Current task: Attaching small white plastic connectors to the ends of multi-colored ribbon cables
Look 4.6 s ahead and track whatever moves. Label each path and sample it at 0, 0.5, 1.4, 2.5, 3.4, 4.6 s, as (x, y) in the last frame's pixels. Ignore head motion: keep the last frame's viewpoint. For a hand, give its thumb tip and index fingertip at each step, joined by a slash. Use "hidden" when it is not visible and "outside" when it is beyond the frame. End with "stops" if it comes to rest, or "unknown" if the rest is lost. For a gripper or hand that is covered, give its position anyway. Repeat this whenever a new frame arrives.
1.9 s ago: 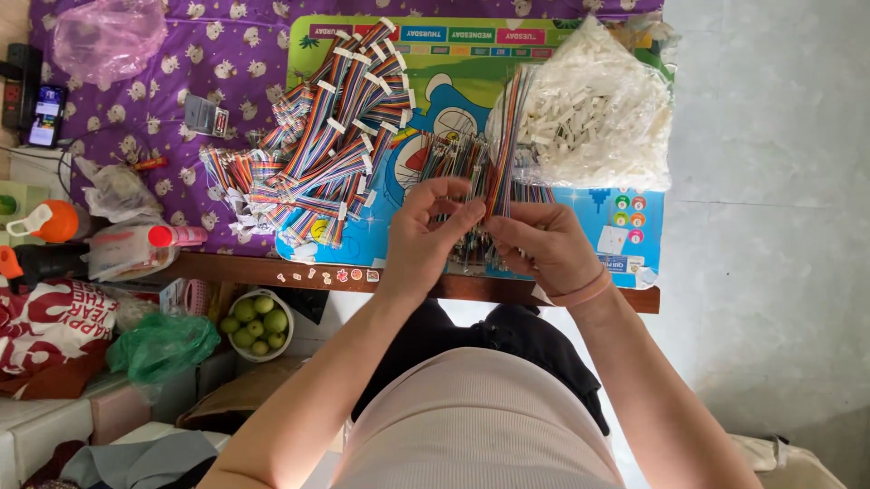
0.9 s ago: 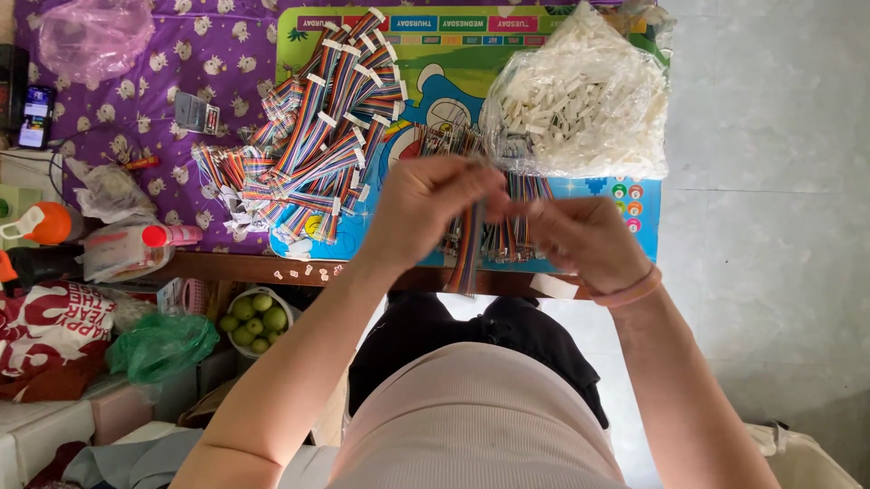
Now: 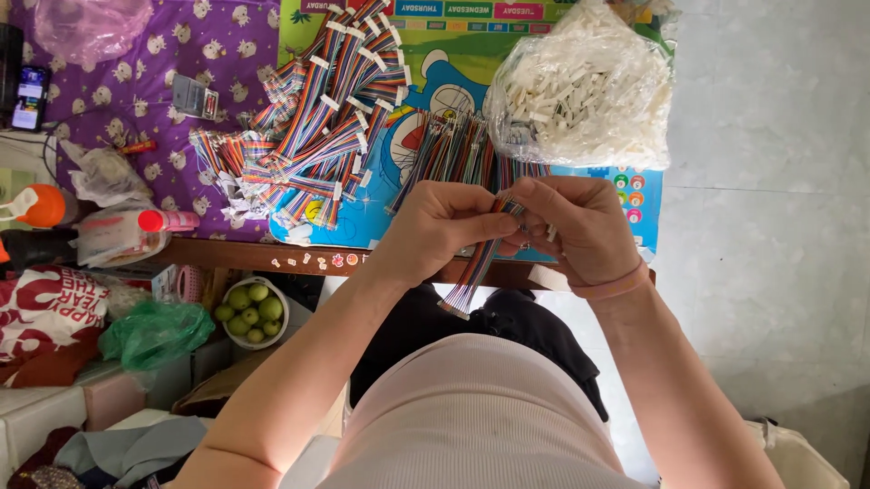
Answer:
multi-colored ribbon cable: (478, 258) (464, 253) (458, 245) (445, 254) (430, 243) (424, 259)
handful of white plastic connectors: (548, 232) (537, 239) (535, 230) (545, 229) (570, 252) (561, 233)
left hand: (518, 224)/(515, 232) (502, 218)/(504, 228) (496, 214)/(499, 221) (493, 229)/(497, 231) (498, 244)/(495, 251) (497, 257)/(497, 262)
right hand: (515, 182)/(507, 195) (513, 184)/(507, 193) (540, 203)/(504, 189) (506, 227)/(496, 221) (532, 237)/(515, 218) (516, 246)/(506, 233)

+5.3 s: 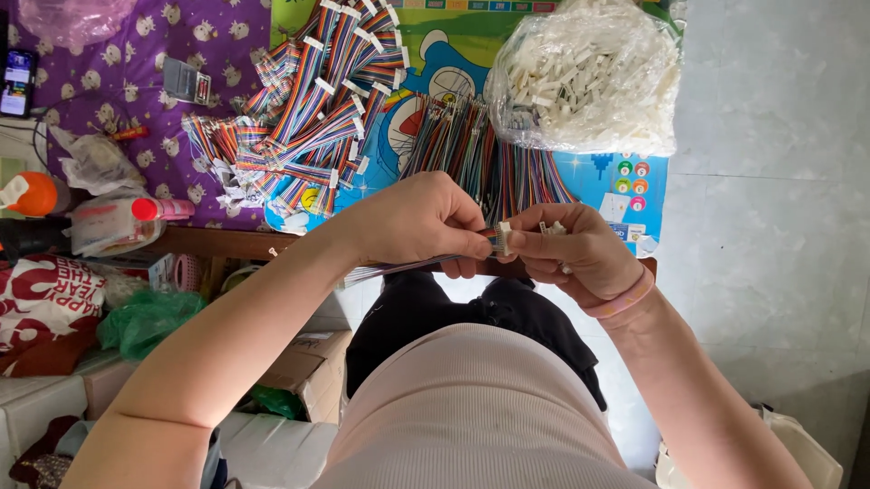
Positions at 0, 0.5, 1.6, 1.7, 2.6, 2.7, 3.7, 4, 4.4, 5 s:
multi-colored ribbon cable: (417, 264) (436, 249) (465, 215) (466, 217) (450, 221) (451, 225) (462, 238) (473, 234) (470, 225) (348, 160)
small white plastic connector: (504, 239) (501, 232) (496, 214) (497, 215) (512, 207) (513, 207) (509, 218) (511, 225) (506, 222) (414, 124)
left hand: (488, 250)/(489, 262) (483, 242)/(477, 265) (482, 223)/(474, 238) (480, 227)/(475, 241) (483, 228)/(474, 233) (483, 226)/(473, 233) (489, 229)/(483, 239) (484, 220)/(483, 231) (483, 228)/(467, 240) (401, 138)/(401, 149)
right hand: (511, 244)/(504, 236) (502, 239)/(501, 229) (496, 222)/(494, 218) (496, 224)/(494, 219) (520, 215)/(514, 210) (520, 216)/(514, 210) (513, 222)/(508, 218) (511, 226)/(507, 221) (508, 230)/(506, 225) (533, 191)/(524, 205)

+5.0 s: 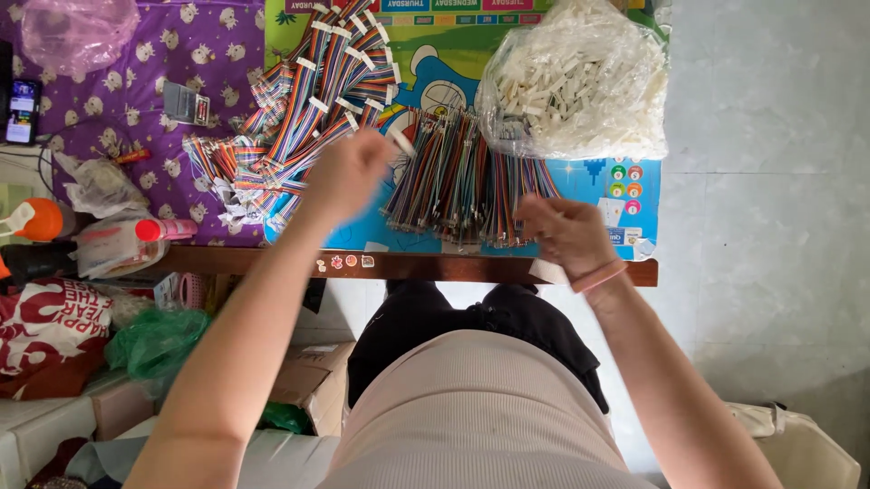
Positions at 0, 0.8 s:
multi-colored ribbon cable: (340, 179) (319, 169)
small white plastic connector: (402, 141) (359, 121)
handful of white plastic connectors: (535, 253) (529, 273)
left hand: (393, 154)/(394, 164) (475, 217)/(470, 221)
right hand: (525, 200)/(518, 214) (486, 233)/(478, 247)

